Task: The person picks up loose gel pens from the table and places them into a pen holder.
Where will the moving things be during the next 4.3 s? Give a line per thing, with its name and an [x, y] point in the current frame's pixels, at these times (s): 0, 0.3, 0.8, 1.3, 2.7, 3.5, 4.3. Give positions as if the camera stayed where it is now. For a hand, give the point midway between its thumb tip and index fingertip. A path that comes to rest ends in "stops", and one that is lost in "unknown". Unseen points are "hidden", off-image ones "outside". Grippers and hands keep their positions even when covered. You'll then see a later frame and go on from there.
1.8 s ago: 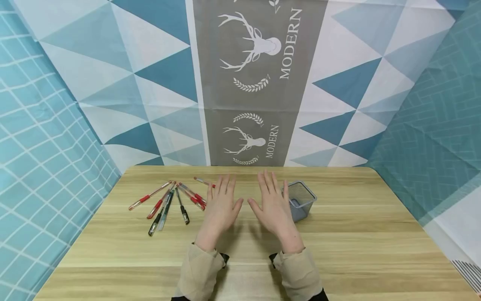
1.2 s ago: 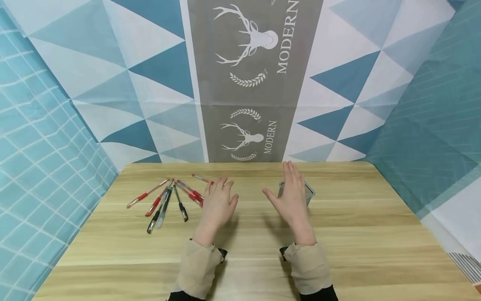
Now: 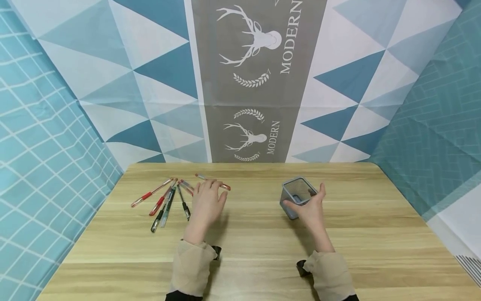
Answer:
left hand: [219, 188] [208, 190] [188, 199] [179, 216] [176, 219] [166, 203] [160, 194]

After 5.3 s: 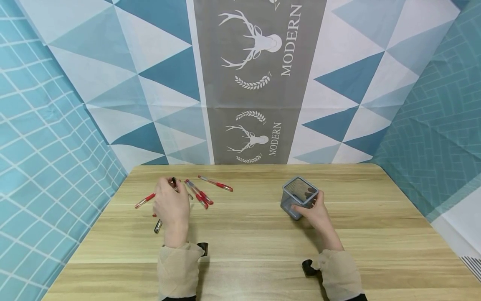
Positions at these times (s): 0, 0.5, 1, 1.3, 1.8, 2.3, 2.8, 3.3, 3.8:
black gel pen: [181, 188] [199, 182] [219, 180] [231, 178] [246, 178] [265, 184] [273, 187] [283, 191] [289, 191]
left hand: [169, 181] [189, 175] [208, 174] [219, 176] [235, 179] [253, 185] [261, 187] [270, 192] [278, 186]

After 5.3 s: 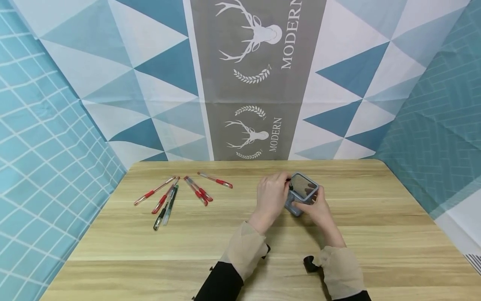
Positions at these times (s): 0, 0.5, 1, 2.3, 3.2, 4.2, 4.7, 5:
red gel pen: [196, 191] [196, 191] [196, 191] [196, 191] [196, 191] [189, 183] [194, 180] [189, 179]
left hand: [287, 179] [283, 181] [279, 182] [207, 193] [199, 196] [199, 202] [198, 198] [196, 195]

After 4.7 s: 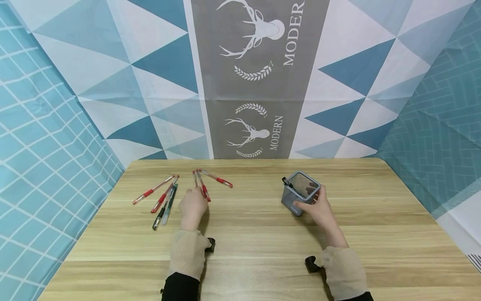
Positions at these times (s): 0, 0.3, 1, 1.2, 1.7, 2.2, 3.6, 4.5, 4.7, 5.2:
red gel pen: [196, 184] [192, 182] [193, 182] [191, 180] [192, 177] [192, 179] [211, 176] [245, 179] [253, 180] [278, 187]
left hand: [198, 198] [196, 195] [191, 185] [188, 184] [184, 179] [182, 173] [200, 166] [238, 173] [244, 177] [267, 186]

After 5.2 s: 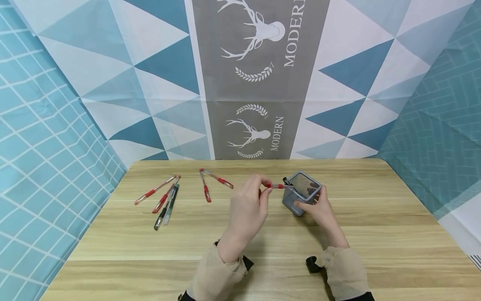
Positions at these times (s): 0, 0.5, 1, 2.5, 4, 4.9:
red gel pen: [278, 186] [286, 184] [290, 184] [294, 188] stops
left hand: [267, 186] [276, 181] [282, 179] [260, 175] [209, 186] [200, 199]

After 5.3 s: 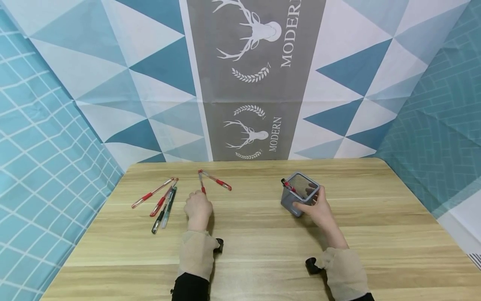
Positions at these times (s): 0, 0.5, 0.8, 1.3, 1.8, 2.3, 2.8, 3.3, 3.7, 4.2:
red gel pen: [203, 188] [203, 185] [203, 185] [199, 184] [201, 183] [202, 184] [205, 190] [228, 187] [256, 182] [279, 186]
left hand: [197, 201] [194, 203] [190, 199] [183, 192] [183, 185] [187, 180] [193, 177] [216, 172] [239, 171] [262, 178]

